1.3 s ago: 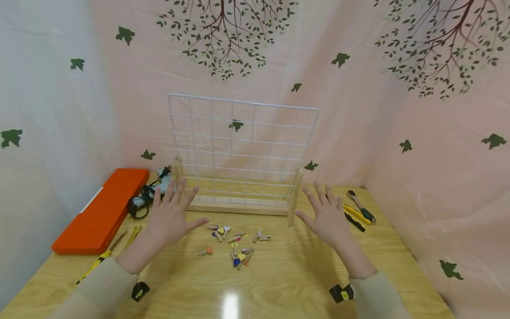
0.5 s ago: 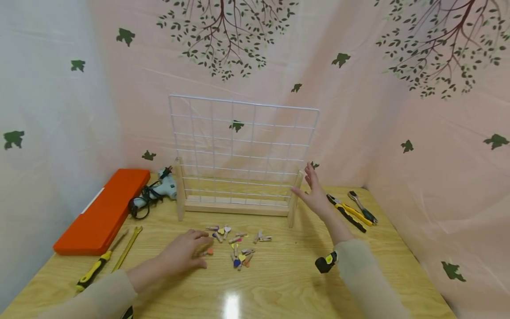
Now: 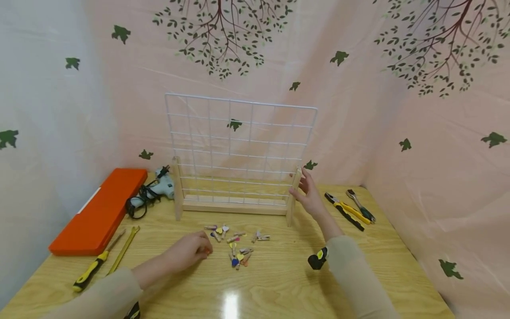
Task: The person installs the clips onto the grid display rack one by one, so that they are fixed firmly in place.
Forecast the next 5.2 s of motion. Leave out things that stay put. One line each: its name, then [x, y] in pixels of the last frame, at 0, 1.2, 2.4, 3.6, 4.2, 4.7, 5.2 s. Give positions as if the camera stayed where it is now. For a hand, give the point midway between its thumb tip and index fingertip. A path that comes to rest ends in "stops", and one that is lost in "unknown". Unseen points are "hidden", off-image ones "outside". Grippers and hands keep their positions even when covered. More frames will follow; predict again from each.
purple heart wooden clip: [210, 228] [210, 228] [210, 228] [212, 230] [199, 195] [167, 153] [164, 141]
left hand: [211, 254] [161, 151] [166, 152] [215, 230] [205, 197] [169, 153] [160, 139]

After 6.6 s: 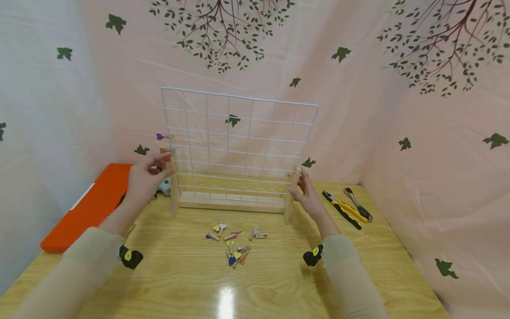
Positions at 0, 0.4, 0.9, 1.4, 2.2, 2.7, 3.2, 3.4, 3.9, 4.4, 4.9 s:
dark blue heart wooden clip: [212, 237] [212, 237] [212, 237] [201, 223] [156, 124] [162, 118] stops
yellow heart wooden clip: [217, 228] [217, 228] [217, 228] [217, 228] [217, 228] [217, 228] [217, 228] [217, 228] [217, 228] [217, 226] [210, 209]
left hand: [176, 162] [211, 219] [214, 243] [211, 224] [150, 118] [156, 113] [172, 137] [198, 176] [219, 223] [219, 228] [213, 210]

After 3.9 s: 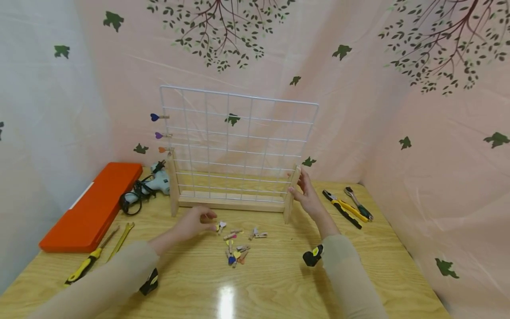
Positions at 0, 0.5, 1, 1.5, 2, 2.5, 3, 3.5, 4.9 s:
yellow heart wooden clip: [218, 227] [217, 226] [210, 208] [182, 155] [155, 105] [157, 99] stops
left hand: [218, 222] [219, 227] [213, 209] [185, 157] [146, 102] [149, 95] [149, 100] [202, 175] [223, 223]

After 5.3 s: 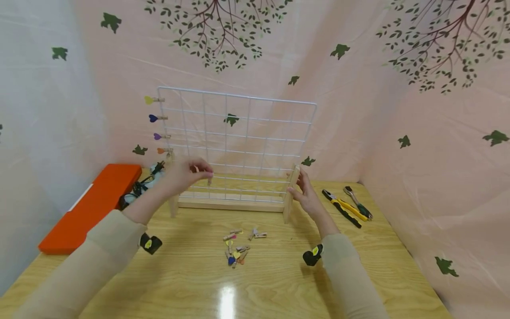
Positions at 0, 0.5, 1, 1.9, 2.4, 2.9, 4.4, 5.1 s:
white heart wooden clip: [210, 179] [173, 88] [173, 85] stops
pink heart wooden clip: [229, 237] [229, 237] [229, 237] [229, 237] [229, 237] [232, 236] [195, 98] [195, 86]
left hand: [214, 175] [171, 77] [173, 73] [217, 160] [233, 223] [236, 237] [197, 92] [198, 77]

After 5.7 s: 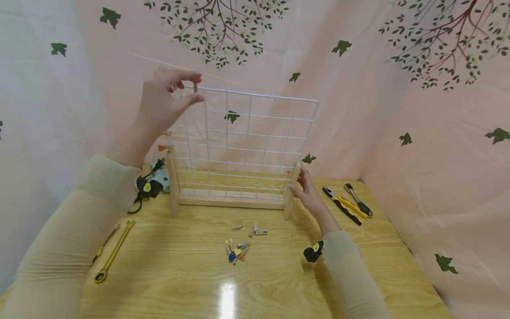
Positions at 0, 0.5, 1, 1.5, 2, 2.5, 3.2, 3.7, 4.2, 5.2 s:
yellow heart wooden clip: [229, 245] [229, 245] [229, 245] [229, 244] [226, 225] [216, 191] [213, 80] [218, 88] stops
left hand: [204, 87] [231, 194] [233, 244] [231, 244] [228, 224] [222, 187] [218, 70] [225, 79] [219, 83] [236, 257]

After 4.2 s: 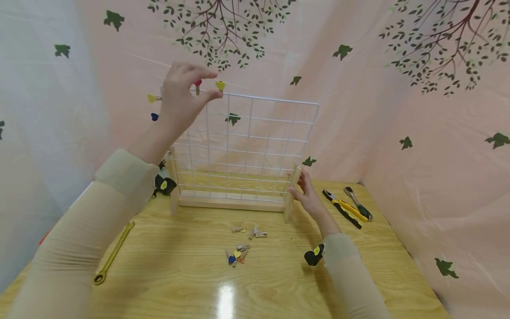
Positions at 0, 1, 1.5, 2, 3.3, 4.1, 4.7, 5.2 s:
dark blue heart wooden clip: [231, 258] [231, 258] [233, 255] [234, 185] [244, 93] stops
left hand: [222, 86] [237, 260] [236, 252] [239, 182] [250, 81] [217, 100] [159, 156] [171, 168]

